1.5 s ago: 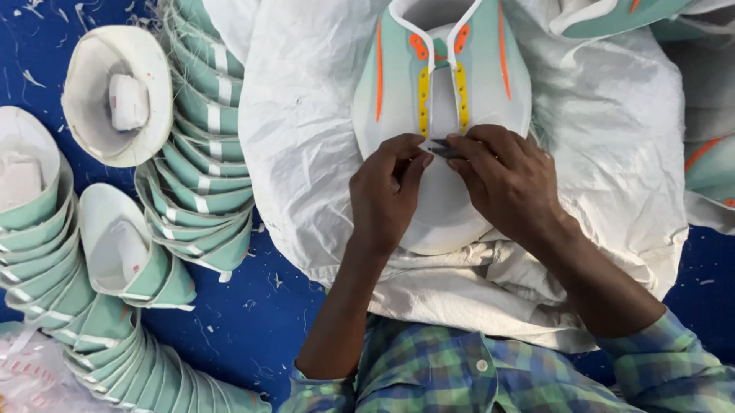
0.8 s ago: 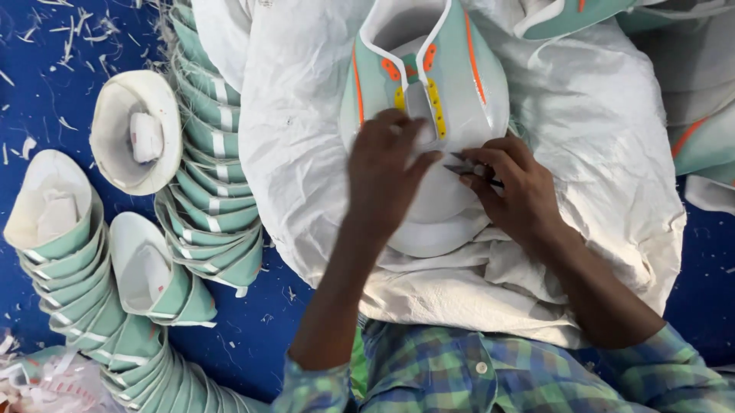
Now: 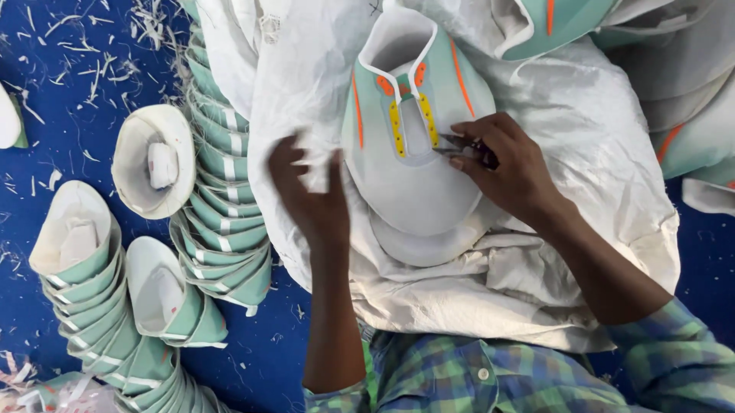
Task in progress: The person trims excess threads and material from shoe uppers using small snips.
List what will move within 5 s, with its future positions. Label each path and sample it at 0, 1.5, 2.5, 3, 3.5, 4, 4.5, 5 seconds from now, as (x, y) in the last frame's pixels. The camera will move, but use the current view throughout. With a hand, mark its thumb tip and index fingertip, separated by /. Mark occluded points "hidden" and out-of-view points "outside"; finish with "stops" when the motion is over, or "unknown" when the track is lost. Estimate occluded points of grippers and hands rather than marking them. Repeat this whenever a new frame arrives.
mint and white shoe upper with orange stripes: (418, 126) (418, 126) (401, 109) (402, 126) (401, 129) (401, 129) (403, 127) (396, 127)
small dark metal thread snips: (463, 147) (500, 139) (524, 117) (541, 101) (454, 141) (421, 159) (413, 165) (407, 162)
left hand: (338, 152)/(301, 137) (372, 156)/(315, 132) (413, 191)/(411, 167) (425, 171)/(404, 127) (394, 144)/(393, 143) (376, 140)/(379, 139) (369, 150)/(375, 150) (355, 151)/(362, 149)
right hand: (456, 164)/(457, 129) (465, 149)/(482, 104) (466, 111)/(471, 85) (509, 111)/(534, 57) (441, 156)/(438, 120) (431, 167)/(430, 159) (422, 176)/(418, 161) (408, 176)/(405, 154)

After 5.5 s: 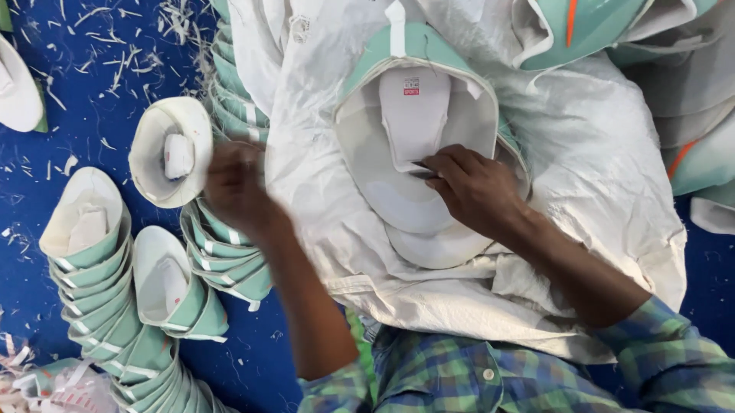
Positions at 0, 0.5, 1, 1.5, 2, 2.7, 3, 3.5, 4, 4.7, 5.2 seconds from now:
mint and white shoe upper with orange stripes: (416, 128) (416, 134) (397, 133) (399, 85) (401, 92) (397, 88) (402, 88) (394, 88) (398, 87) (396, 85) (389, 85)
small dark metal thread snips: (427, 171) (515, 93) (505, 134) (503, 128) (499, 121) (449, 117) (509, 101) (493, 113) (444, 135) (458, 136) (480, 129)
left hand: (258, 154)/(243, 154) (444, 119)/(426, 88) (465, 126)/(438, 98) (452, 143)/(440, 88) (428, 114)/(423, 114) (419, 112)/(408, 119) (262, 153)/(237, 159) (449, 133)/(417, 112) (411, 118)/(408, 116) (423, 125)/(419, 121) (353, 142)/(354, 149)
right hand: (430, 182)/(429, 164) (478, 98)/(510, 26) (467, 120)/(478, 116) (468, 119)/(468, 121) (475, 144)/(486, 92) (438, 134)/(446, 102) (486, 110)/(501, 82) (472, 127)/(484, 94) (438, 148)/(445, 118) (448, 147)/(457, 117) (458, 141)/(462, 124)

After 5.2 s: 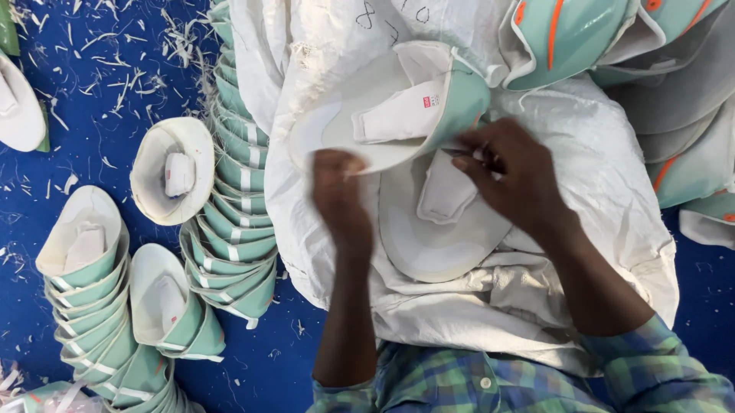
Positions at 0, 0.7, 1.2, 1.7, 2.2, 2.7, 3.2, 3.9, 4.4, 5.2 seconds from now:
mint and white shoe upper with orange stripes: (390, 112) (406, 137) (400, 146) (458, 99) (427, 121) (425, 147) (449, 120) (413, 109) (411, 120) (402, 133)
small dark metal thread snips: (477, 155) (512, 151) (505, 169) (554, 157) (507, 195) (513, 190) (520, 186) hidden hidden hidden
left hand: (356, 166)/(356, 172) (424, 213)/(407, 169) (300, 163)/(249, 146) (324, 157)/(306, 141) (410, 151)/(408, 147) (381, 128)/(386, 134) (425, 179)/(412, 172) (373, 183)/(321, 130) (386, 162)/(380, 148) (321, 166)/(253, 137)
right hand: (456, 165)/(460, 150) (478, 150)/(482, 126) (472, 174)/(469, 124) (510, 169)/(524, 101) (461, 202)/(487, 146) (466, 225)/(476, 170) (473, 198)/(499, 136) (466, 223)/(448, 199) (458, 236)/(421, 214) (457, 248)/(429, 229)

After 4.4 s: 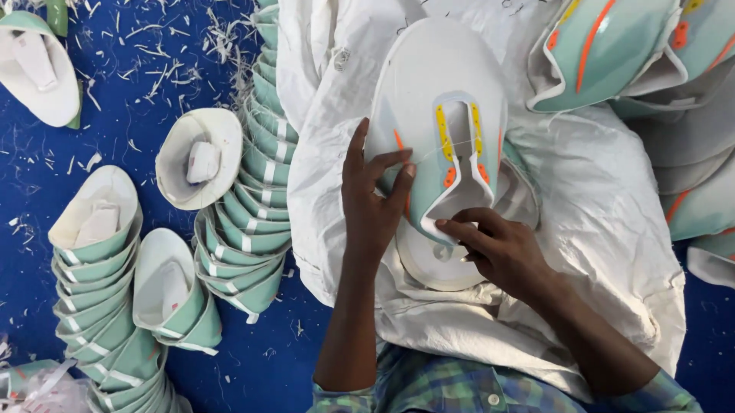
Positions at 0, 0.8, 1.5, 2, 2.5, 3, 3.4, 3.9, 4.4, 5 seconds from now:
mint and white shoe upper with orange stripes: (439, 132) (427, 144) (439, 182) (445, 182) (453, 181) (450, 190) (473, 162) (440, 143) (407, 121) (477, 124)
small dark metal thread snips: hidden hidden (517, 188) (523, 191) (529, 193) (554, 170) (530, 184) (501, 202) (528, 194) (559, 175)
left hand: (410, 170)/(406, 155) (343, 168)/(281, 132) (340, 151)/(353, 138) (389, 158)/(350, 115) (383, 163)/(377, 157) (328, 167)/(330, 166) (375, 176)/(371, 181) (400, 153)/(329, 102) (316, 131)/(339, 114) (463, 228)/(446, 205)
right hand: (470, 250)/(438, 224) (467, 262)/(443, 240) (489, 187)/(501, 158) (491, 189)/(506, 169) (499, 188)/(517, 169) (516, 181)/(554, 134) (397, 216)/(384, 196) (477, 211)/(484, 184) (498, 190)/(495, 147) (534, 153)/(517, 145)

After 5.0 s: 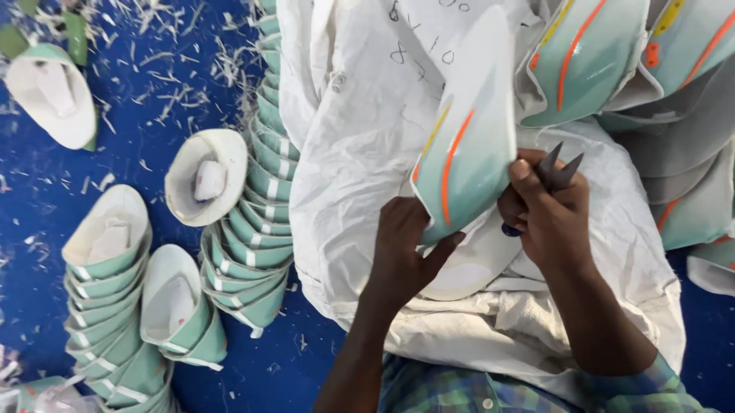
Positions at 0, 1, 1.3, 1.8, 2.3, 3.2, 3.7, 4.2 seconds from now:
mint and white shoe upper with orange stripes: (469, 138) (448, 157) (448, 146) (456, 141) (458, 140) (435, 148) (413, 198) (412, 199)
left hand: (459, 236)/(442, 214) (335, 176)/(342, 145) (385, 187)/(370, 155) (383, 181)/(373, 152) (376, 180)/(370, 153) (388, 197)/(374, 166) (413, 198)/(410, 172) (424, 184)/(424, 174)
right hand: (522, 163)/(506, 156) (528, 155)/(529, 138) (534, 156)/(537, 137) (547, 160)/(550, 141) (550, 164)/(553, 146) (505, 179)/(505, 157) (462, 215)/(466, 198) (473, 205)/(480, 168)

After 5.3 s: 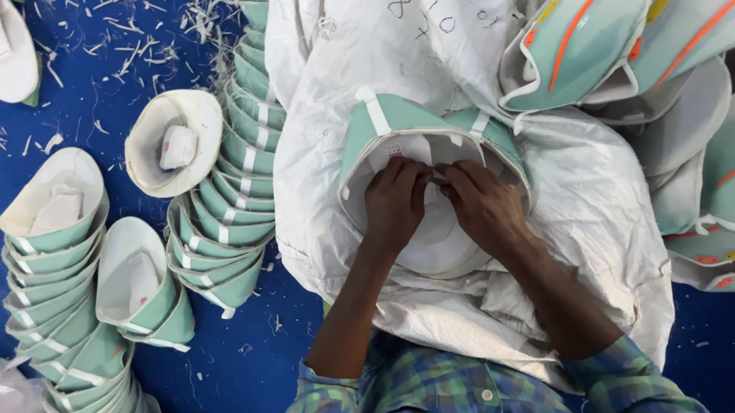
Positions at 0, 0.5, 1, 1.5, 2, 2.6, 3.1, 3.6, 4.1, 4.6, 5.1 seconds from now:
mint and white shoe upper with orange stripes: (413, 184) (410, 182) (407, 171) (436, 122) (418, 187) (427, 187) (440, 174) (444, 177) (440, 187) (453, 194) (446, 181)
small dark metal thread snips: hidden hidden hidden hidden (528, 178) (534, 189) (536, 195) (537, 205) (539, 215) (541, 225) (535, 216)
left hand: (426, 176)/(425, 171) (423, 178)/(422, 174) (295, 193)/(279, 186) (373, 193)/(343, 139) (324, 169)/(334, 129) (360, 193)/(366, 172) (336, 174)/(354, 165) (423, 194)/(340, 136) (368, 152)/(335, 126) (372, 176)/(374, 160) (374, 167)/(389, 154)
right hand: (445, 188)/(439, 173) (443, 192)/(438, 177) (489, 171)/(505, 135) (503, 183)/(510, 162) (500, 176)/(494, 140) (511, 182)/(502, 166) (516, 182)/(509, 171) (512, 190)/(513, 179) (504, 201)/(504, 183) (522, 206)/(520, 196) (527, 192)/(511, 192)

